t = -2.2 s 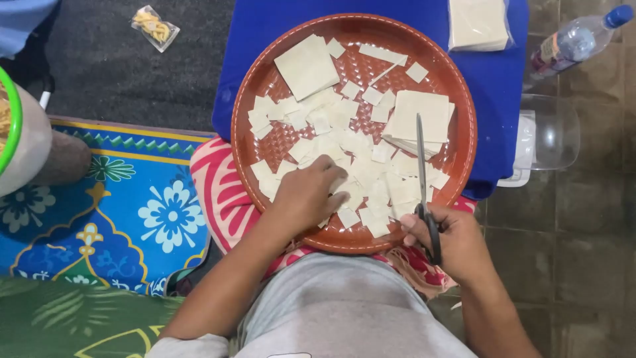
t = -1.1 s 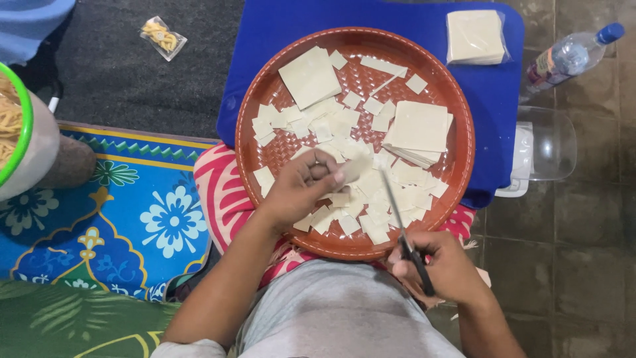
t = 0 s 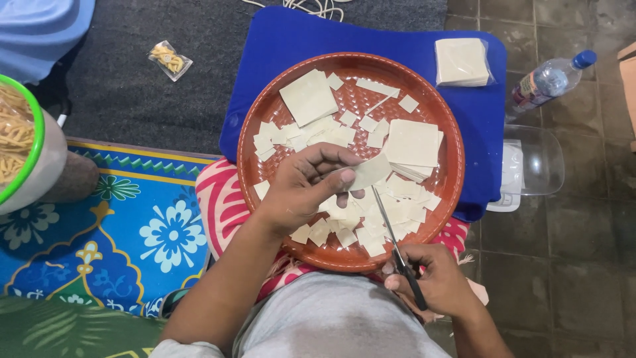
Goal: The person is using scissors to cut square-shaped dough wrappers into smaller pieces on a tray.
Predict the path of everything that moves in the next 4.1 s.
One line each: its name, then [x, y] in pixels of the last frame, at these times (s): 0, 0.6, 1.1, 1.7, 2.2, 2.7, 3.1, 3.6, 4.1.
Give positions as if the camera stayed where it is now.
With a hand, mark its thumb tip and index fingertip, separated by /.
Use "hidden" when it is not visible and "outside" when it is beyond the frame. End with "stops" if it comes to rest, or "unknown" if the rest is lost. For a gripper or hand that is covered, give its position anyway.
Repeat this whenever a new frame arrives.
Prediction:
strip of dough wrapper: [368, 173] [376, 187] [375, 188] [356, 179] [357, 173] [368, 184] [368, 185] [367, 188] hidden
left hand: [348, 179]/[355, 162] [362, 191]/[368, 175] [358, 196]/[366, 173] [345, 179]/[359, 150] [347, 169]/[358, 130] [360, 176]/[377, 141] [341, 195]/[378, 142] [344, 196]/[378, 142] [335, 181]/[356, 139]
right hand: [386, 286]/[389, 272] [381, 282]/[385, 269] [376, 280]/[383, 269] [382, 263]/[395, 271] [384, 279]/[395, 283] [383, 275]/[392, 277] [383, 276]/[390, 275] [383, 278]/[391, 278] [385, 260]/[398, 271]

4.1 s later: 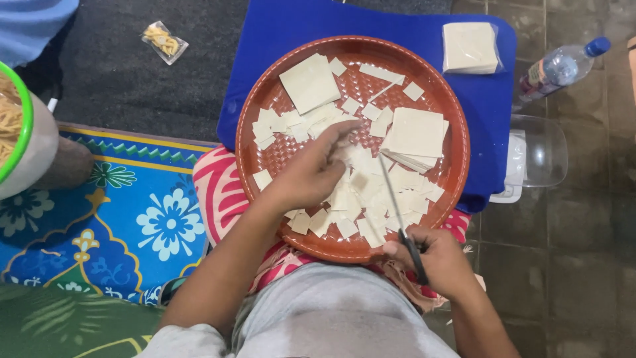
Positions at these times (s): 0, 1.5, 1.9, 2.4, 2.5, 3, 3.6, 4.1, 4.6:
black-handled scissors: [401, 229] [432, 210] [508, 208] [487, 226] [483, 224] [472, 224] [469, 223] [465, 226] [462, 224]
pile of small cut dough pieces: [361, 194] [361, 194] [355, 181] [362, 178] [361, 179] [362, 176] [353, 178] [354, 184] [348, 184]
left hand: [337, 167]/[360, 124] [315, 166]/[322, 164] [342, 194]/[338, 155] [348, 212]/[351, 179] [367, 224]/[367, 180] [357, 191]/[361, 157] [377, 198]/[381, 162] [344, 159]/[354, 138] [312, 111]/[317, 96]
right hand: [386, 249]/[399, 260] [409, 223]/[414, 232] [480, 200]/[468, 205] [452, 215]/[447, 221] [448, 215]/[443, 223] [444, 215]/[443, 221] [438, 216]/[442, 224] stops

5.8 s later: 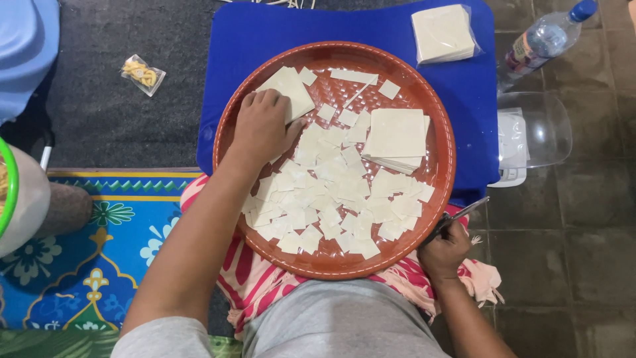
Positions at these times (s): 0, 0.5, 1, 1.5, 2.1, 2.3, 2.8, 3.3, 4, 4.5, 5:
thin stack of square dough wrappers: [283, 96] [283, 98] [295, 107] [292, 120] [293, 103] [292, 104] [295, 106] stops
left hand: [301, 122]/[286, 105] [286, 112]/[294, 90] [297, 118]/[301, 91] [292, 125]/[285, 101] [299, 132]/[298, 101] [294, 134]/[295, 115] [291, 131]/[292, 90] [298, 135]/[296, 87] [319, 135]/[327, 131] [388, 171]/[421, 107] [379, 168]/[427, 116]

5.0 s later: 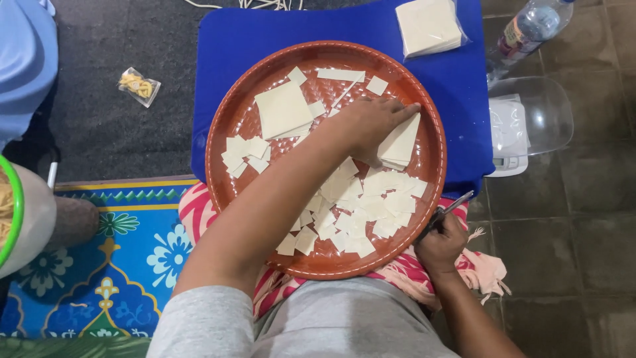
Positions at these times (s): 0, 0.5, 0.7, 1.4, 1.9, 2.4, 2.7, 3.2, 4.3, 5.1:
thick stack of square dough wrappers: [396, 135] [393, 138] [386, 142] [383, 150] [381, 96] [341, 68] [348, 85] [346, 98] stops
pile of small cut dough pieces: [343, 199] [343, 199] [343, 199] [343, 199] [343, 199] [343, 199] [343, 199] [343, 199] [320, 215] [318, 212]
left hand: [372, 163]/[417, 108] [377, 170]/[417, 106] [392, 158]/[403, 103] [383, 154]/[393, 125] [374, 111]/[374, 78] [331, 63]/[339, 52] [352, 86]/[355, 76] [389, 130]/[368, 81] [359, 196]/[352, 157] [329, 194]/[330, 158]

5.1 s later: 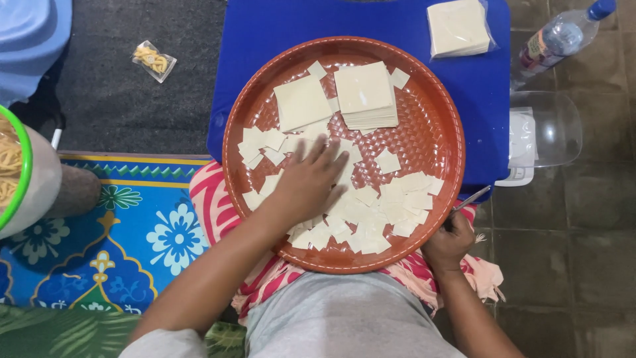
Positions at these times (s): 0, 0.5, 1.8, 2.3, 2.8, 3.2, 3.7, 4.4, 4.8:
left hand: [342, 187]/[346, 152] [349, 139]/[356, 139] [365, 163]/[370, 153] [353, 223]/[355, 175] [394, 211]/[399, 162] [356, 210]/[360, 168] [350, 209]/[331, 155] [319, 208]/[316, 166] [337, 229]/[332, 180]

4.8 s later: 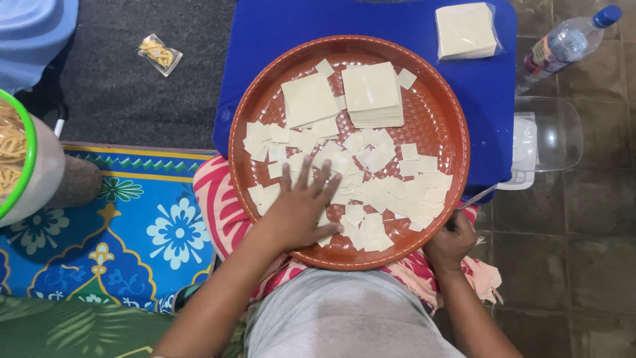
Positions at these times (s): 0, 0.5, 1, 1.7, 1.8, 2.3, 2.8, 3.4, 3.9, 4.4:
left hand: [342, 227]/[338, 177] [353, 202]/[363, 172] [308, 123]/[316, 112] [376, 252]/[381, 238] [366, 269]/[379, 275] outside outside [419, 350]/[413, 346] outside/[386, 357] [339, 112]/[340, 100]

